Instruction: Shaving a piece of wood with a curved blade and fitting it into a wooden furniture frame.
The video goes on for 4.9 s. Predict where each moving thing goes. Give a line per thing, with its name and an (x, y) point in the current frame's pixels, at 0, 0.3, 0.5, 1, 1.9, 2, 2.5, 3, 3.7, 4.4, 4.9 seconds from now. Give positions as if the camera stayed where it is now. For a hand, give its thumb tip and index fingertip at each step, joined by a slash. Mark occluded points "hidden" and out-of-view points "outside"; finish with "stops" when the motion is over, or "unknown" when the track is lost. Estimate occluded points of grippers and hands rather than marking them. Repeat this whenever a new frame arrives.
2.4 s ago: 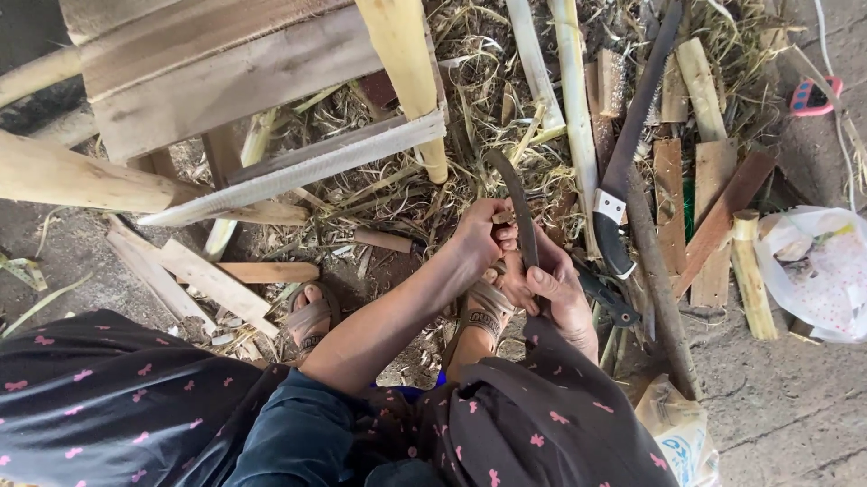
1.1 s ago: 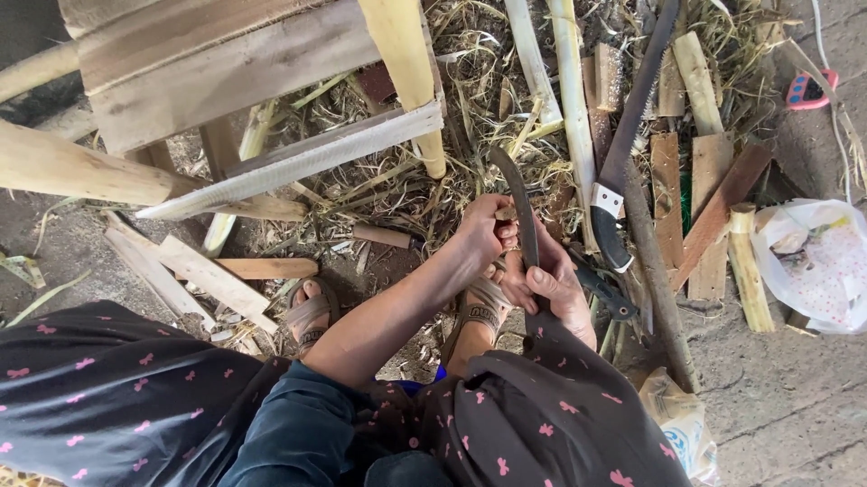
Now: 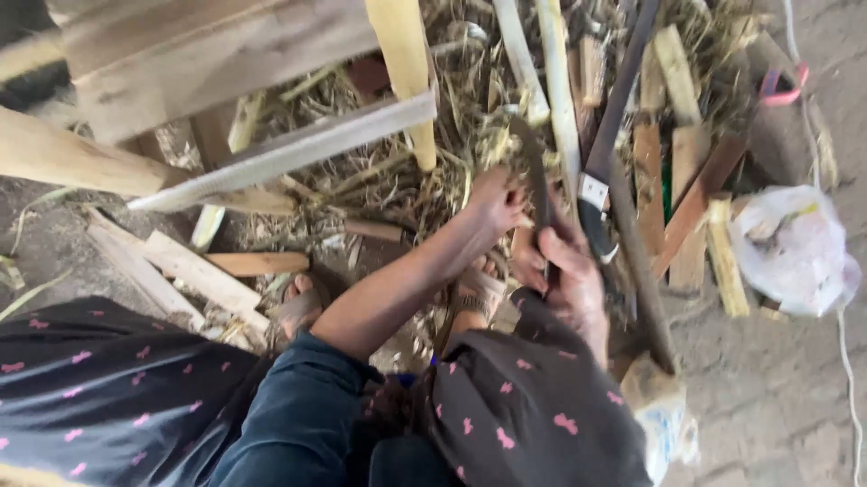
curved sickle blade: (536, 183) (550, 182) (552, 178) (536, 194) (534, 180) (532, 185) (556, 184) (596, 207) (590, 197) (583, 227) (572, 222)
notched brown wooden slat: (520, 227) (526, 226) (523, 220) (509, 220) (503, 198) (503, 204) (512, 198) (504, 245) (436, 261) (427, 320) (417, 284)
left hand: (513, 181)/(513, 187) (516, 189)/(521, 193) (512, 175)/(513, 185) (496, 172)/(504, 185) (497, 178)/(502, 187) (496, 186)/(503, 193) (496, 185)/(492, 187) (545, 228)/(549, 236) (514, 194)/(549, 180) (540, 267)/(564, 262) (524, 248)/(556, 235)
right hand: (559, 247)/(539, 199) (559, 242)/(542, 199) (559, 226)/(547, 191) (550, 223)/(531, 182) (516, 217)/(514, 201) (524, 224)/(521, 197) (573, 221)/(555, 183) (640, 250)/(582, 287) (570, 261)/(617, 200) (544, 291)/(583, 244) (550, 283)/(602, 212)

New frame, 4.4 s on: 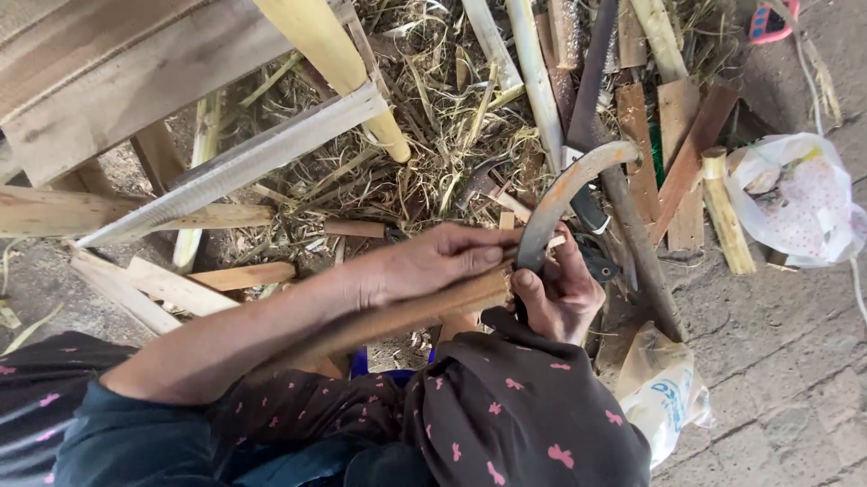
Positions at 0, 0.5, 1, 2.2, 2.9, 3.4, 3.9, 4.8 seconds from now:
curved sickle blade: (551, 206) (534, 203) (533, 200) (549, 208) (543, 214) stops
notched brown wooden slat: (393, 318) (382, 281) (388, 263) (386, 277) (386, 272) (381, 270) stops
left hand: (504, 254)/(532, 245) (489, 234)/(522, 217) (502, 232)/(523, 227) (468, 230)/(499, 220) (465, 240)/(500, 234) (465, 241)/(498, 232) (465, 240)/(498, 232) (475, 242)/(503, 236)
right hand: (516, 276)/(554, 223) (514, 270)/(567, 189) (506, 272)/(563, 192) (596, 284)/(548, 275) (548, 309)/(526, 267) (570, 291)/(526, 269) (542, 301)/(541, 305) (595, 277)/(564, 313)

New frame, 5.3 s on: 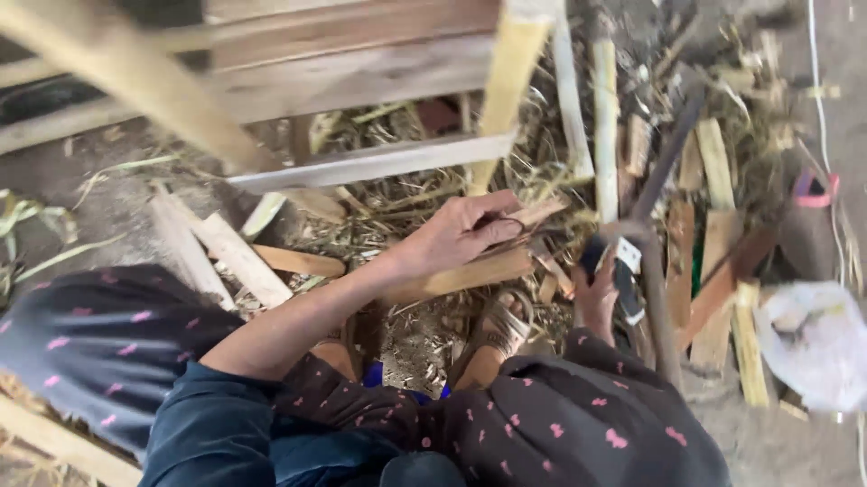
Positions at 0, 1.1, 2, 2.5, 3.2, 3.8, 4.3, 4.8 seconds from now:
curved sickle blade: (637, 241) (565, 254) stops
notched brown wooden slat: (447, 275) (348, 68) (333, 105) (354, 112) (362, 127) (354, 125) (330, 133) (359, 135)
left hand: (523, 237)/(526, 226) outside (233, 180)/(214, 126) (272, 182)/(243, 123) (276, 183)/(238, 147) (276, 178)/(229, 116) (183, 146)/(165, 107) (237, 129)/(257, 151)
right hand: (583, 264)/(618, 245) (383, 83)/outside (386, 153)/(350, 70) (363, 166)/(343, 60) (390, 171)/(352, 86) (369, 166)/(383, 101) (350, 140)/(359, 98) (376, 125)/(358, 94)

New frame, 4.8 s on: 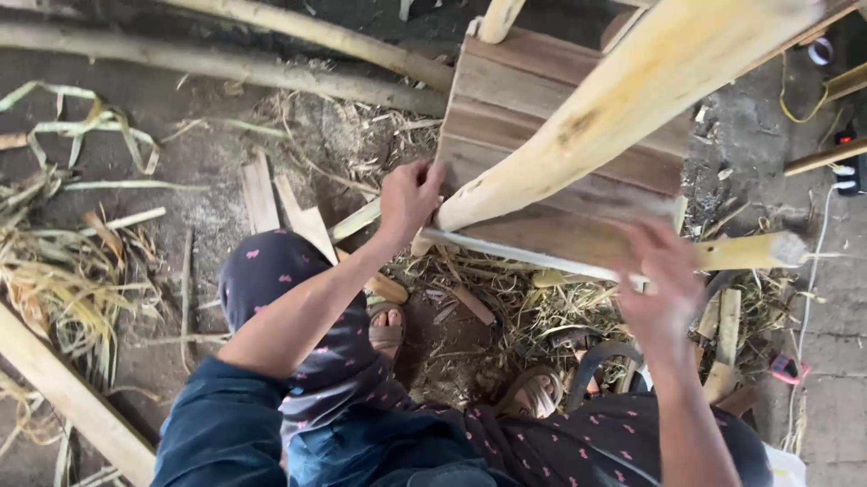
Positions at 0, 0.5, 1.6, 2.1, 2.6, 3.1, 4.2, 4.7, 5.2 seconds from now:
left hand: (447, 168)/(441, 188) (437, 165)/(433, 179) (413, 164)/(414, 180) (413, 169)/(411, 181) (429, 171)/(424, 165) (409, 172)/(417, 177) (427, 156)/(419, 167) (419, 167)/(415, 169) (417, 161)/(420, 160)
right hand: (613, 258)/(618, 232) (700, 255)/(722, 229) (639, 257)/(649, 240) (632, 275)/(635, 237) (647, 279)/(672, 224) (675, 267)/(685, 230) (674, 224)/(678, 208) (656, 231)/(658, 215) (661, 255)/(668, 219)

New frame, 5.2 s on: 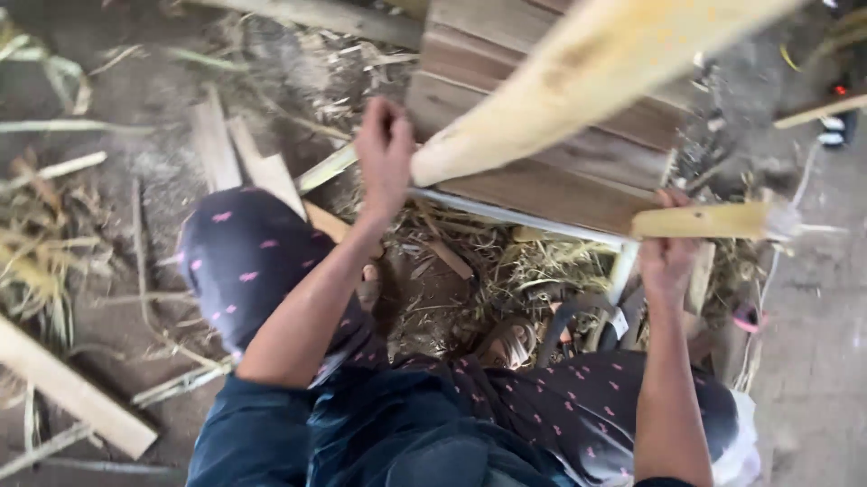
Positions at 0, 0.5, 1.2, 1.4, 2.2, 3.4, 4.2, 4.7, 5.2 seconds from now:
notched brown wooden slat: (542, 193) (539, 196) (549, 200) (545, 206) (536, 188) (504, 184) (545, 187) (565, 192) (545, 190)
left hand: (409, 125)/(413, 123) (421, 115)/(417, 127) (428, 129)/(425, 136) (402, 126)/(421, 128) (385, 114)/(415, 123) (377, 118)/(421, 126) (372, 115)/(407, 122) (409, 122)/(427, 137) (373, 131)/(372, 123)
right hand: (653, 229)/(664, 193) (608, 244)/(663, 191) (617, 253)/(669, 210) (602, 260)/(624, 265) (433, 189)/(451, 127) (421, 180)/(442, 125) (513, 256)/(534, 222) (653, 249)/(698, 176) (646, 243)/(673, 198)

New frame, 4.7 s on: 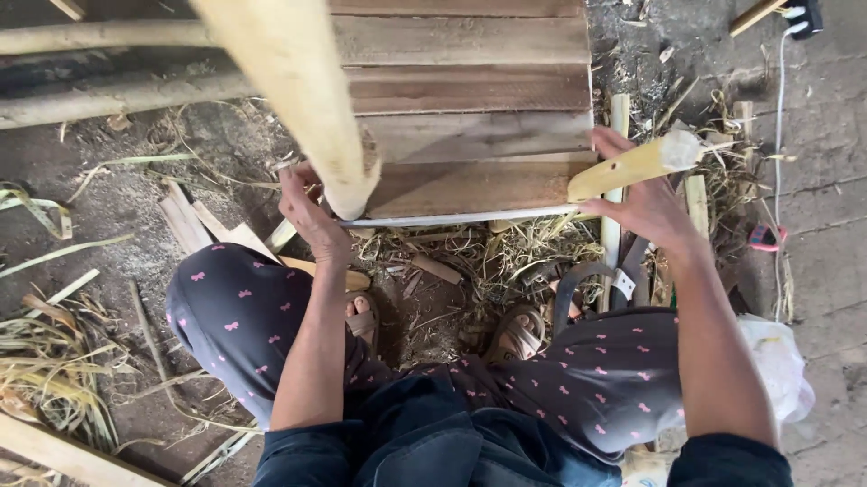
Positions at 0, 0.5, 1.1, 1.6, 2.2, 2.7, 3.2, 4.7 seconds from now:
left hand: (291, 177)/(325, 180) (286, 187)/(292, 178) (305, 195)/(297, 193) (357, 180)/(331, 171) (297, 173)/(322, 165) (299, 174)/(316, 168) (312, 177)/(312, 178) (219, 184)/(196, 160)
right hand: (581, 213)/(601, 129) (580, 207)/(586, 157) (581, 205)/(583, 152) (561, 215)/(568, 149) (569, 207)/(569, 173) (556, 184)/(563, 155) (561, 200)/(568, 157) (570, 212)/(582, 135)

